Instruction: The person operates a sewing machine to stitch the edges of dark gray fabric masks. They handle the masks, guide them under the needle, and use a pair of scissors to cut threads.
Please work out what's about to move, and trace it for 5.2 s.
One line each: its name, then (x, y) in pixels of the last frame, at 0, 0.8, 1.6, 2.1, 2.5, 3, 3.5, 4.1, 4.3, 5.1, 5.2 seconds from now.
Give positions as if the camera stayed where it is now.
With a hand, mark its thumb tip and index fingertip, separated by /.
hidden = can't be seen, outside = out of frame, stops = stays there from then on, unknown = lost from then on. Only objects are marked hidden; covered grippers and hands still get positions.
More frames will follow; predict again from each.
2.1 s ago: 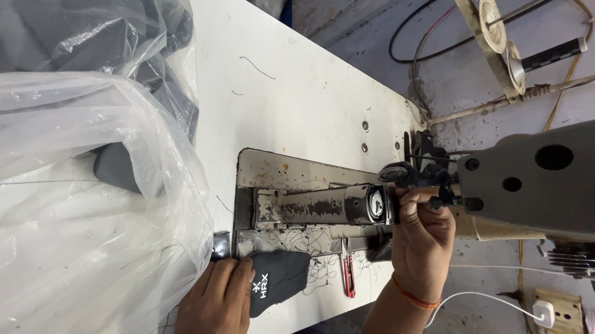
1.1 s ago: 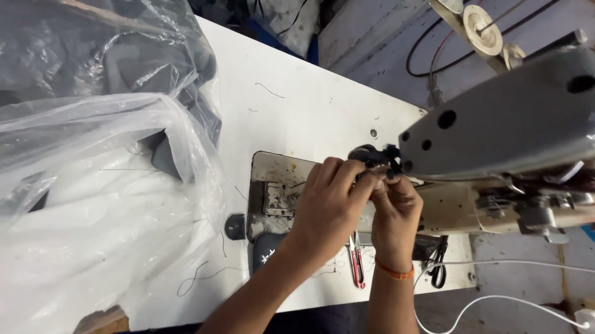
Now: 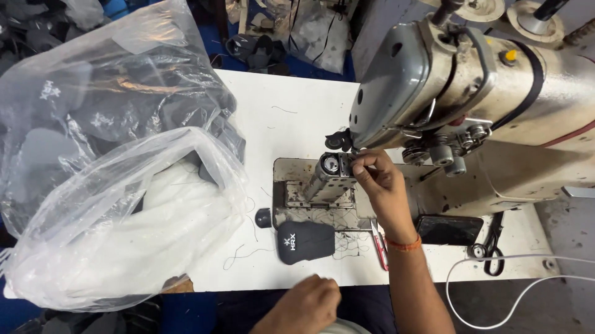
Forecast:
small metal bobbin cover plate: (263, 218) hidden hidden hidden hidden (274, 214) (274, 210) (272, 213) (280, 205) (328, 159) (331, 161)
left hand: (332, 307)/(329, 302) (335, 185)/(334, 174) (343, 155)/(352, 137) (335, 164)/(352, 143) (333, 191)/(340, 161) (280, 225)/(278, 210) (275, 210)/(273, 202) (275, 210)/(273, 204) (278, 208)/(280, 196) (327, 151)/(327, 144) (329, 154)/(329, 148)
right hand: (355, 168)/(355, 169) (341, 253)/(336, 246) (339, 254)/(337, 246) (340, 254)/(340, 247) (340, 255)/(339, 248) (336, 255)/(334, 248) (333, 255)/(333, 248) (333, 264)/(327, 252) stops

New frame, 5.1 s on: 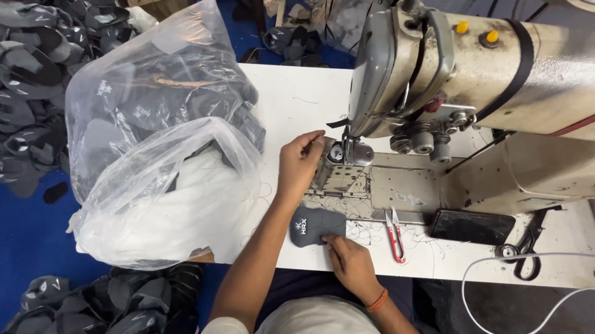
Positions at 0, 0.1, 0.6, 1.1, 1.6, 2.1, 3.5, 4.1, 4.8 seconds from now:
dark gray HRX fabric mask: (318, 226) (318, 226) (318, 226) (318, 226) (318, 226) (318, 226) (322, 240) (336, 225) (326, 173)
left hand: (323, 139)/(325, 131) (325, 141)/(327, 135) (326, 147)/(326, 142) (334, 146)/(334, 144) (323, 134)/(327, 119) (320, 198)/(323, 196) (316, 234)/(307, 227) (251, 176)/(256, 183) (329, 145)/(320, 140)
right hand: (332, 250)/(327, 238) (331, 249)/(327, 240) (330, 248)/(326, 238) (332, 248)/(326, 237) (331, 248)/(326, 238) (323, 260)/(312, 250) (337, 234)/(338, 219) (356, 230)/(358, 222) (343, 166)/(345, 175)

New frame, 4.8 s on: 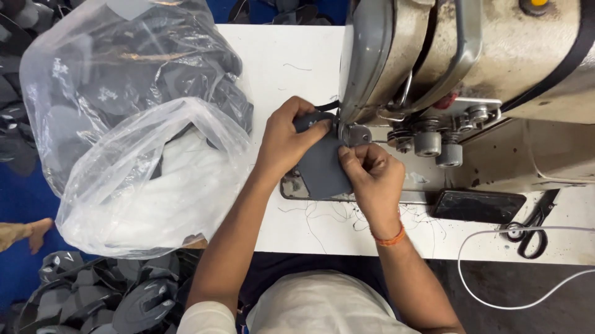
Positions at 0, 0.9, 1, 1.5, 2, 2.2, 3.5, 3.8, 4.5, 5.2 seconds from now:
dark gray HRX fabric mask: (323, 158) (320, 142) (319, 144) (321, 145) (321, 142) (320, 142) (316, 148) (316, 144) (318, 140) (314, 135)
left hand: (326, 124)/(315, 118) (328, 161)/(326, 166) (324, 160)/(325, 166) (327, 167)/(326, 162) (322, 160)/(324, 164) (323, 162)/(323, 163) (332, 168)/(330, 173) (333, 166)/(329, 174) (332, 161)/(330, 167) (329, 158)/(326, 166)
right hand: (343, 150)/(345, 160) (341, 178)/(332, 172) (340, 180)/(331, 172) (340, 179)/(332, 172) (334, 179)/(327, 173) (337, 179)/(329, 171) outside (572, 183)/outside (356, 172)/(347, 169) (337, 168)/(335, 173)

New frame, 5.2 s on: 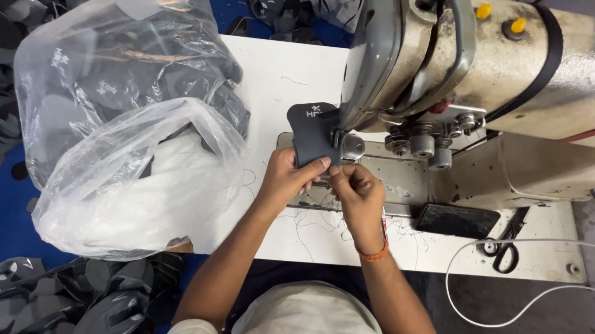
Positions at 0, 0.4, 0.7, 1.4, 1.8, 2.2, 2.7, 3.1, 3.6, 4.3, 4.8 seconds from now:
dark gray HRX fabric mask: (314, 137) (315, 129) (300, 139) (305, 153) (313, 160) (311, 144) (365, 143) stops
dark gray HRX fabric mask: hidden hidden hidden hidden hidden hidden hidden (194, 162) (330, 214) (324, 159) (318, 143)
left hand: (326, 161)/(322, 169) (323, 153)/(317, 171) (327, 160)/(329, 190) (301, 178)/(297, 188) (326, 188)/(325, 202) (323, 169)/(322, 180) (232, 147)/(232, 148) (202, 168)/(184, 160) (331, 205)/(329, 185) (326, 132)/(321, 127) (336, 156)/(332, 152)
right hand: (333, 170)/(330, 176) (341, 160)/(340, 171) (340, 163)/(333, 168) (344, 160)/(338, 169) (335, 168)/(332, 180) (546, 197)/(562, 202) unknown

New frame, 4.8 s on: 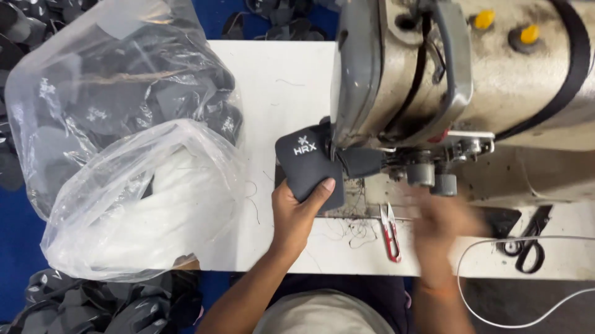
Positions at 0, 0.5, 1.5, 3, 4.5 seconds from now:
dark gray HRX fabric mask: (311, 167) (309, 174) (312, 161) (301, 174) (364, 162)
left hand: (330, 181)/(327, 174) (326, 186)/(324, 182) (325, 189)/(324, 193) (297, 192)/(294, 202) (189, 151)/(170, 138)
right hand: (418, 198)/(420, 198) outside (338, 198)/(332, 201) (345, 176)/(341, 191) unknown

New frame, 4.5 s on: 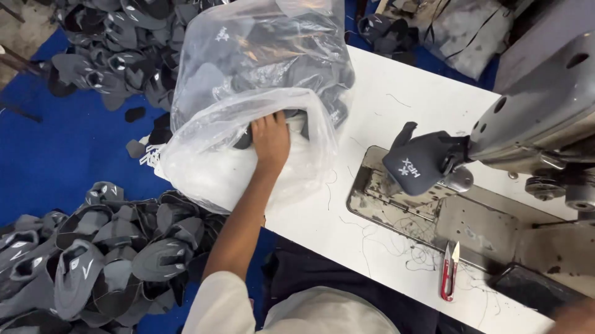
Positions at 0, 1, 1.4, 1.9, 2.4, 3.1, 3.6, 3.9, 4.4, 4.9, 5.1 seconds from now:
dark gray HRX fabric mask: (249, 137) (410, 260) (417, 233) (419, 188) (420, 180) (408, 167) (411, 173) (408, 169) (415, 157) (413, 154) (400, 160)
left hand: (286, 122)/(277, 104) (429, 251)/(426, 214) (434, 218)/(430, 207) (426, 159)/(424, 145) (434, 155)/(437, 139) (423, 192)/(422, 200) (423, 201)/(418, 203) (418, 192)/(414, 198) (420, 186)/(415, 190) (418, 175)/(409, 186) (424, 186)/(419, 198)

